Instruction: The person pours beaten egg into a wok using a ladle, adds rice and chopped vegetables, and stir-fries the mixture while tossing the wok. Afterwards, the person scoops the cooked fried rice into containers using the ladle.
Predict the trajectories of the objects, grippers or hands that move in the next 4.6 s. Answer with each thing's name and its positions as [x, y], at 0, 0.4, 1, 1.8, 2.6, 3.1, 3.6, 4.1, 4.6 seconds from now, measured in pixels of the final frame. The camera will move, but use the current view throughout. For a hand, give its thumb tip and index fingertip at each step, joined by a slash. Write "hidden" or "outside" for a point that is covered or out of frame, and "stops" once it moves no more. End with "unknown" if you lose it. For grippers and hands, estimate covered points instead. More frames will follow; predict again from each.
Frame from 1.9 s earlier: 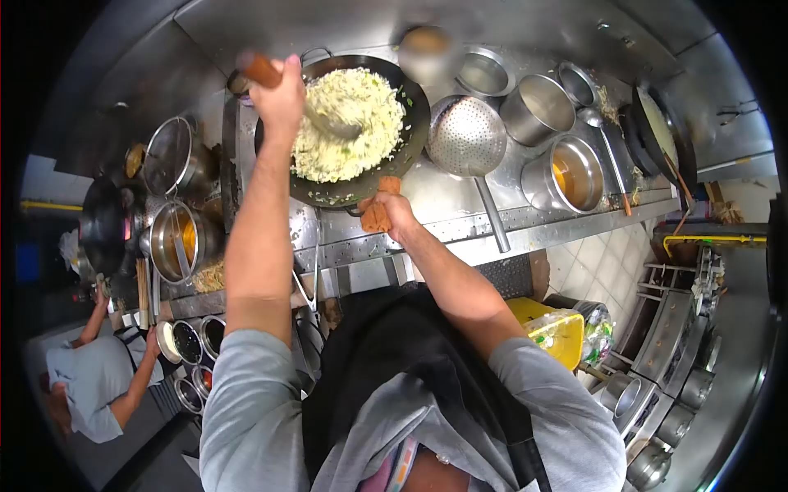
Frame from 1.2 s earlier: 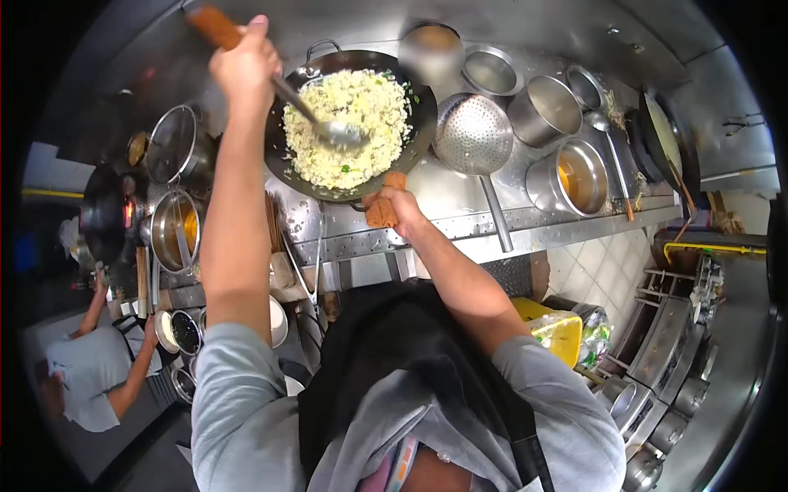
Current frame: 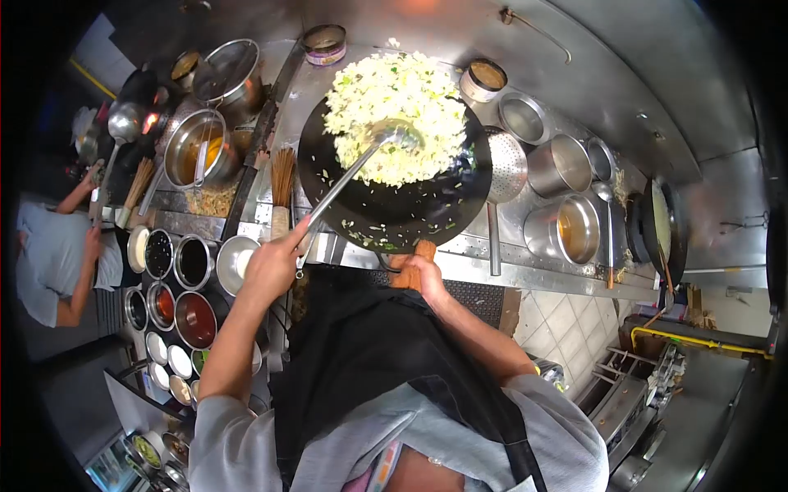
black wok with fried rice: [394, 162] [402, 166] [415, 152] [415, 106] [404, 96] [403, 125] [417, 148] [421, 176] [429, 149]
steel ladle with wooden handle: [336, 192] [337, 195] [349, 201] [384, 68] [396, 33] [361, 74] [373, 81] [375, 77] [397, 56]
orange cloth: [412, 269] [413, 268] [416, 237] [445, 261] [402, 190] [392, 211] [407, 235] [416, 271] [415, 245]
left hand: [295, 256]/[307, 218] [306, 256]/[314, 224] [317, 259]/[325, 246] [384, 11]/[375, 23] outside/[388, 2] outside/[361, 9] [371, 23]/[367, 40] outside outside
right hand: [410, 250]/[396, 244] [412, 255]/[398, 251] [418, 227]/[409, 223] [464, 245]/[441, 249] [402, 176]/[392, 177] [393, 198]/[385, 193] [408, 223]/[399, 215] [414, 252]/[405, 242] [418, 228]/[406, 224]

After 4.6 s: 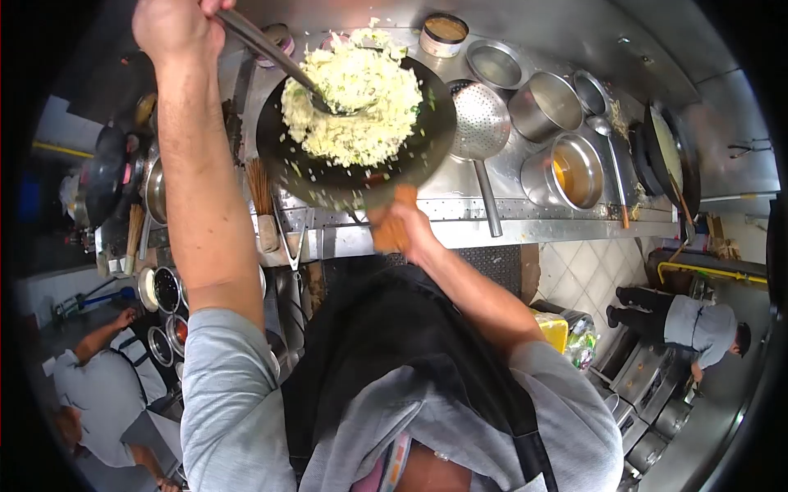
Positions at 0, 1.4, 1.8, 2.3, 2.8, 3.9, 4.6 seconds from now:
black wok with fried rice: [357, 128] [299, 115] [311, 149] [339, 129] [322, 117] [346, 130] [353, 120]
steel ladle with wooden handle: [271, 50] [289, 116] [324, 201] [302, 212] [277, 201] [291, 214] [311, 190]
orange cloth: [393, 225] [375, 173] [369, 187] [367, 162] [372, 173] [389, 223] [382, 215]
left hand: outside [308, 118]/[298, 121] [341, 211]/[350, 210] [310, 259]/[310, 249] [264, 245]/[274, 210] [261, 305]/[262, 267] [291, 261]/[292, 228]
right hand: [390, 207]/[379, 205] [371, 153]/[366, 161] [350, 169]/[357, 182] [363, 147]/[356, 153] [372, 158]/[359, 162] [386, 210]/[373, 211] [380, 206]/[367, 204]

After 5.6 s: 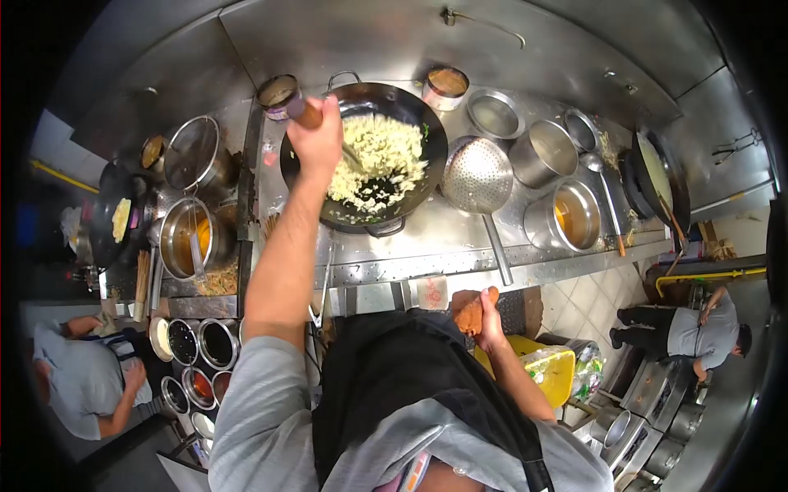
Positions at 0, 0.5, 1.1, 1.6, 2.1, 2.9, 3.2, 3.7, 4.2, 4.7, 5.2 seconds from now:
black wok with fried rice: [364, 155] [369, 153] [368, 154] [381, 183] [392, 191] [387, 193] [387, 189] [380, 159] [375, 152] [371, 158] [388, 192]
steel ladle with wooden handle: [335, 138] [312, 109] [312, 94] [305, 152] [340, 156] [318, 144] [337, 123] [333, 136] [336, 97] [334, 109] [289, 161]
orange cloth: [472, 314] [391, 235] [393, 235] [405, 269] [402, 264] [403, 265] [408, 257] [396, 234] [399, 233] [397, 234] [436, 271]
left hand: [330, 89]/[322, 103] [294, 59]/[291, 80] [295, 40]/[295, 55] [270, 59]/[264, 81] [321, 89]/[322, 108] [284, 74]/[283, 88] outside/[290, 2] [336, 86]/[328, 102] [325, 32]/[319, 52] [331, 53]/[326, 65] [241, 62]/[234, 84]
right hand: [482, 287]/[465, 292] [393, 215]/[385, 222] [390, 219]/[385, 220] [401, 254]/[392, 248] [401, 256]/[392, 254] [402, 252]/[393, 248] [406, 243]/[395, 244] [393, 222]/[386, 222] [396, 221]/[389, 219] [394, 221]/[388, 223] [423, 245]/[415, 250]

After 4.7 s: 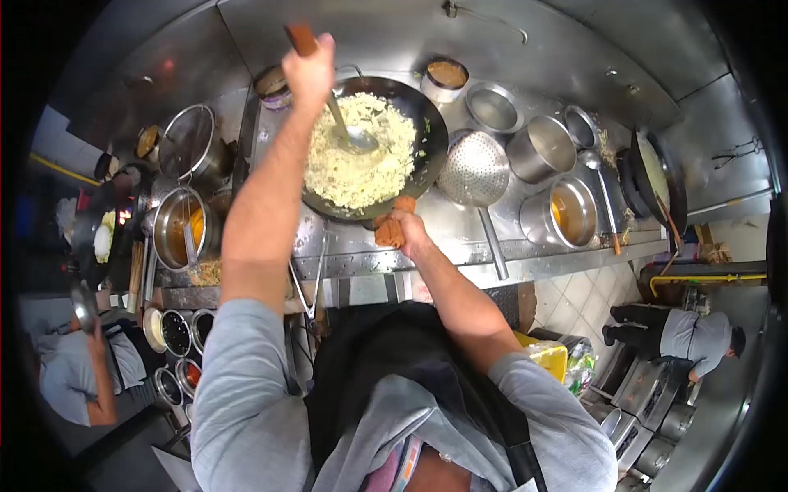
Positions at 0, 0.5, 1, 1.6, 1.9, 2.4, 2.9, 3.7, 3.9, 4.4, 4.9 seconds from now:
black wok with fried rice: [367, 149] [382, 183] [381, 177] [384, 195] [379, 177] [373, 162] [379, 152] [364, 153] [377, 181] [373, 206] [378, 191]
steel ladle with wooden handle: [330, 98] [284, 151] [332, 179] [300, 151] [348, 188] [337, 230] [322, 207] [327, 186] [307, 222] [300, 263] [320, 300]
orange cloth: [392, 226] [430, 265] [397, 254] [415, 288] [394, 251] [389, 230] [455, 285] [380, 227] [399, 257] [405, 294] [398, 257]
left hand: [329, 42]/[323, 55] [236, 51]/[229, 73] [313, 104]/[314, 138] [261, 85]/[264, 115] [341, 144]/[337, 161] [328, 287]/[331, 259] [304, 259]/[300, 243] [322, 222]/[315, 196] [255, 280]/[273, 244] [272, 331]/[271, 299] [301, 358]/[299, 325]
right hand: [389, 213]/[382, 215] [417, 238]/[409, 242] [396, 243]/[390, 242] [413, 276]/[404, 270] [394, 239]/[385, 241] [389, 216]/[380, 216] [461, 263]/[447, 267] [373, 216]/[364, 219] [399, 242]/[390, 235] [404, 278]/[397, 275] [398, 245]/[389, 243]

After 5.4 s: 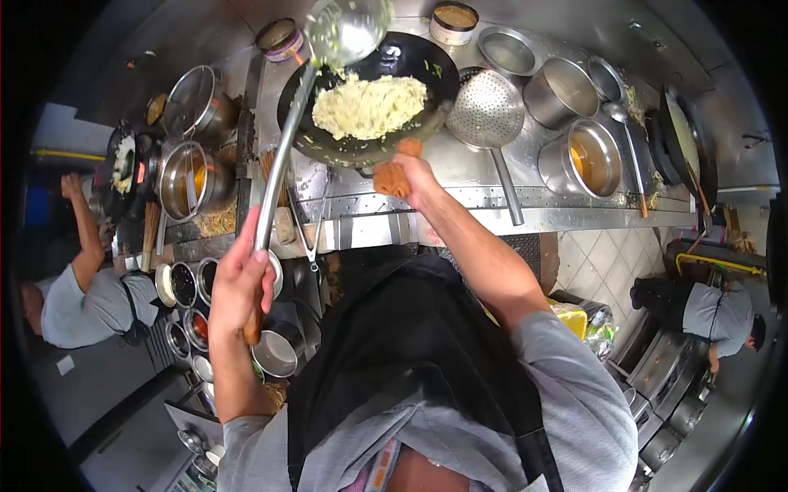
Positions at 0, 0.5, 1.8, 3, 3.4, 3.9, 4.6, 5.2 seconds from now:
black wok with fried rice: [368, 100] [354, 82] [376, 122] [409, 141] [429, 240] [533, 403] [536, 464] [470, 456]
steel ladle with wooden handle: [281, 160] [289, 126] [286, 193] [396, 247] [499, 343] [585, 410] [588, 456] [504, 479]
orange cloth: [393, 173] [427, 190] [413, 217] [488, 213] [534, 215] [586, 281] [574, 359] [529, 349]
left hand: [268, 250]/[258, 209] [281, 168]/[276, 147] [266, 284]/[257, 245] [410, 301]/[395, 268] [531, 360]/[496, 343] [627, 384]/[594, 400] [621, 437]/[596, 442] [531, 459]/[514, 471]
right hand: [391, 158]/[386, 159] [436, 161]/[419, 174] [412, 201]/[405, 195] [480, 202]/[468, 204] [523, 217]/[511, 219] [579, 296]/[565, 299] [567, 375]/[558, 374] [516, 365]/[507, 362]

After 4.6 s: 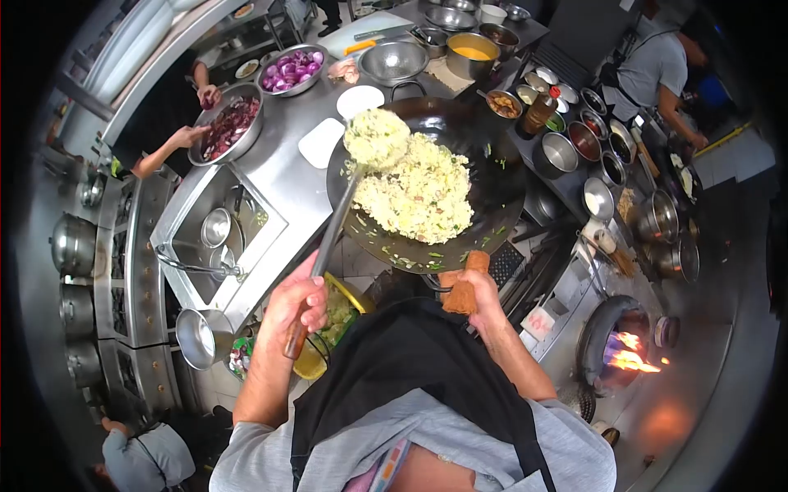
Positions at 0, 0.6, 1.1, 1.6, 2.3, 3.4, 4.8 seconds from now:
black wok with fried rice: [426, 184] [463, 165] [478, 193] [462, 246] [434, 309] [412, 239] [421, 213]
steel ladle with wooden handle: [334, 229] [344, 146] [320, 140] [324, 269] [371, 352] [332, 289] [305, 221]
orange cloth: [464, 289] [494, 264] [489, 291] [456, 349] [433, 377] [439, 336] [457, 306]
left hand: [318, 280]/[325, 251] [346, 184]/[334, 161] [320, 202]/[307, 170] [300, 342]/[299, 294] [357, 365]/[365, 351] [324, 340]/[321, 306] [311, 261]/[301, 236]
right hand: [462, 274]/[452, 270] [495, 247]/[488, 244] [491, 276]/[481, 272] [456, 341]/[448, 330] [435, 368]/[424, 365] [438, 325]/[430, 317] [455, 292]/[444, 291]

